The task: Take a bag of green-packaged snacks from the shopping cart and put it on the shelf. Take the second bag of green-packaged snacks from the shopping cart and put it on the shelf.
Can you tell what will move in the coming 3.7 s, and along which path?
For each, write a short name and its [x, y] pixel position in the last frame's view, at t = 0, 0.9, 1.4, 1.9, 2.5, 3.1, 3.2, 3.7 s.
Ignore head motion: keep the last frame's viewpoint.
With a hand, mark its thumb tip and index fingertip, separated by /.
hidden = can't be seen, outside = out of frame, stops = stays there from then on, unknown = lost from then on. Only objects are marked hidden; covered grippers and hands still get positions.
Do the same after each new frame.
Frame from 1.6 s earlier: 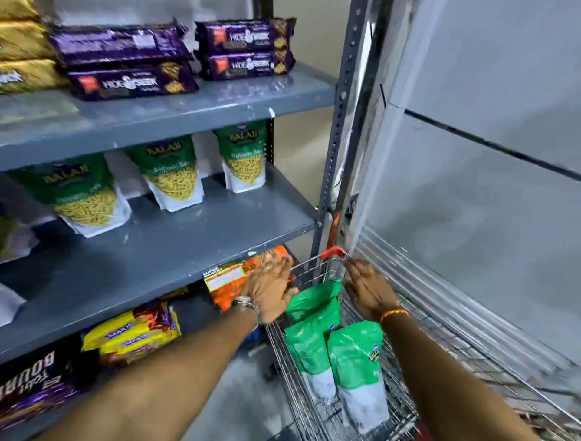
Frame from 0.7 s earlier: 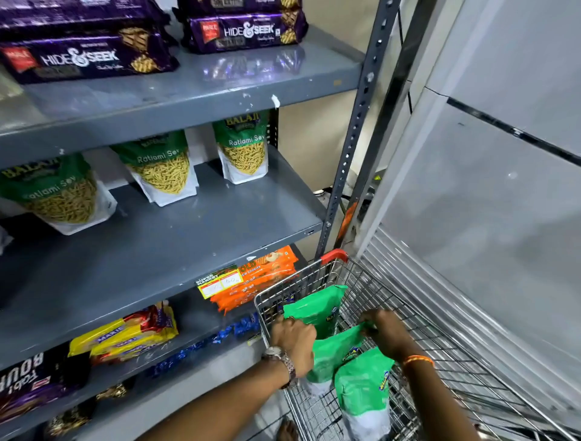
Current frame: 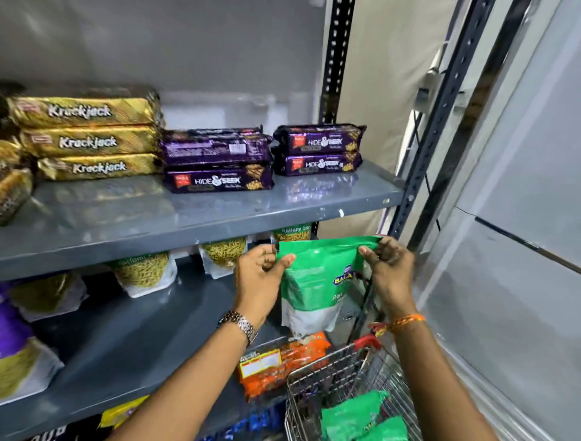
green Balaji snack bag: [320, 282] [322, 271] [311, 264] [319, 268] stops
green Balaji snack bag: [351, 417] [351, 417] [351, 417] [349, 411] [341, 368] [226, 312] [215, 299] [219, 291]
left hand: [293, 258]/[287, 256] [289, 278]/[298, 288] [277, 256]/[294, 263] [343, 402]/[321, 390] [311, 351]/[300, 353] [186, 274]/[186, 265] [175, 273]/[174, 263] [186, 301]/[193, 307]
right hand: [360, 253]/[367, 244] [331, 291]/[324, 284] [306, 324]/[312, 296] [378, 407]/[365, 381] [377, 346]/[370, 343] [273, 257]/[263, 272] [264, 257]/[250, 267] [247, 304]/[237, 284]

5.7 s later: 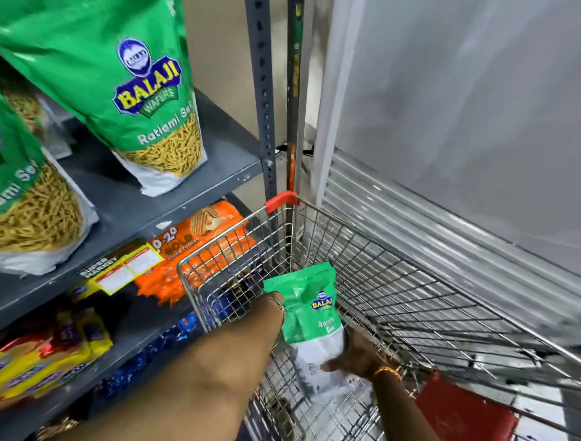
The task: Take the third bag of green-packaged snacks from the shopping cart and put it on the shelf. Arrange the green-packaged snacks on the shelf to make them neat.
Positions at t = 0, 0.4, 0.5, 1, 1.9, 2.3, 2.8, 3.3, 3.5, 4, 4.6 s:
green Balaji snack bag: [32, 195] [32, 195] [32, 195] [32, 195] [32, 195] [32, 195] [12, 182] outside outside outside outside
green Balaji snack bag: [311, 327] [290, 299] [225, 285] hidden outside outside outside outside outside outside outside
right hand: [322, 373]/[329, 347] [330, 377]/[337, 318] [315, 386]/[321, 306] outside outside outside/[26, 208] outside/[50, 175] outside/[53, 182] outside/[54, 178] [52, 191]/[147, 153] [125, 170]/[178, 115]

